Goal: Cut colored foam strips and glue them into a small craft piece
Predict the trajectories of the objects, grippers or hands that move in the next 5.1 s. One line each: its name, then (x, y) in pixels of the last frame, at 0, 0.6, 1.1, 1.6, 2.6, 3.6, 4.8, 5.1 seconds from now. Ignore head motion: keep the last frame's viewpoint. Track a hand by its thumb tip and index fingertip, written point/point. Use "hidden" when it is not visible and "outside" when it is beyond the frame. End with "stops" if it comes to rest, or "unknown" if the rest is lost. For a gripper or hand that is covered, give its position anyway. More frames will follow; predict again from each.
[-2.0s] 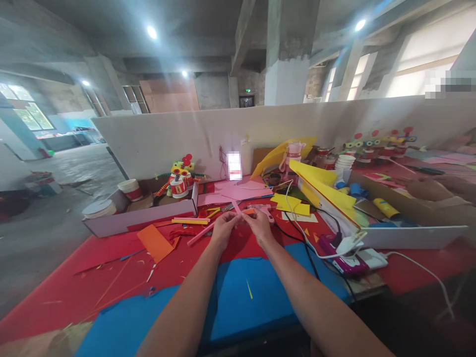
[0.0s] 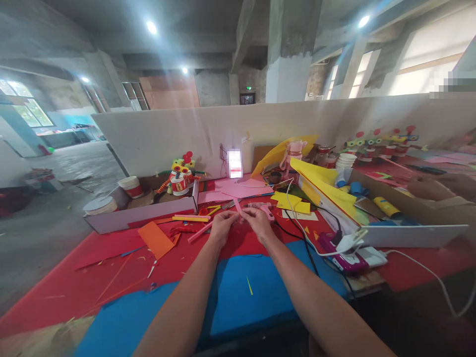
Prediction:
left hand: (241, 213)/(240, 216) (241, 213)/(238, 213) (241, 213)/(238, 214) (241, 216)/(243, 214) (233, 206)/(236, 210) (239, 213)/(238, 212) (238, 215)/(244, 215) (234, 212)/(239, 208)

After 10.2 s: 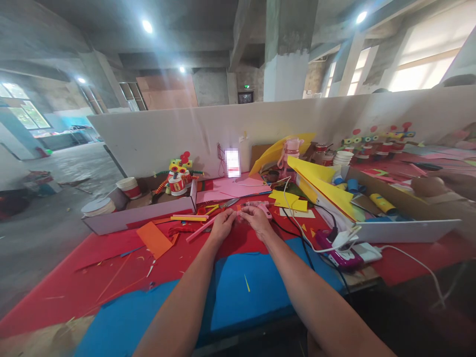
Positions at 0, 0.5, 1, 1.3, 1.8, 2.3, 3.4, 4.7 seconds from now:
left hand: (238, 212)/(237, 223) (240, 212)/(237, 217) (239, 213)/(235, 215) (237, 214)/(235, 213) (237, 215)/(241, 216) (239, 216)/(243, 214) (237, 211)/(236, 215) (238, 214)/(236, 218)

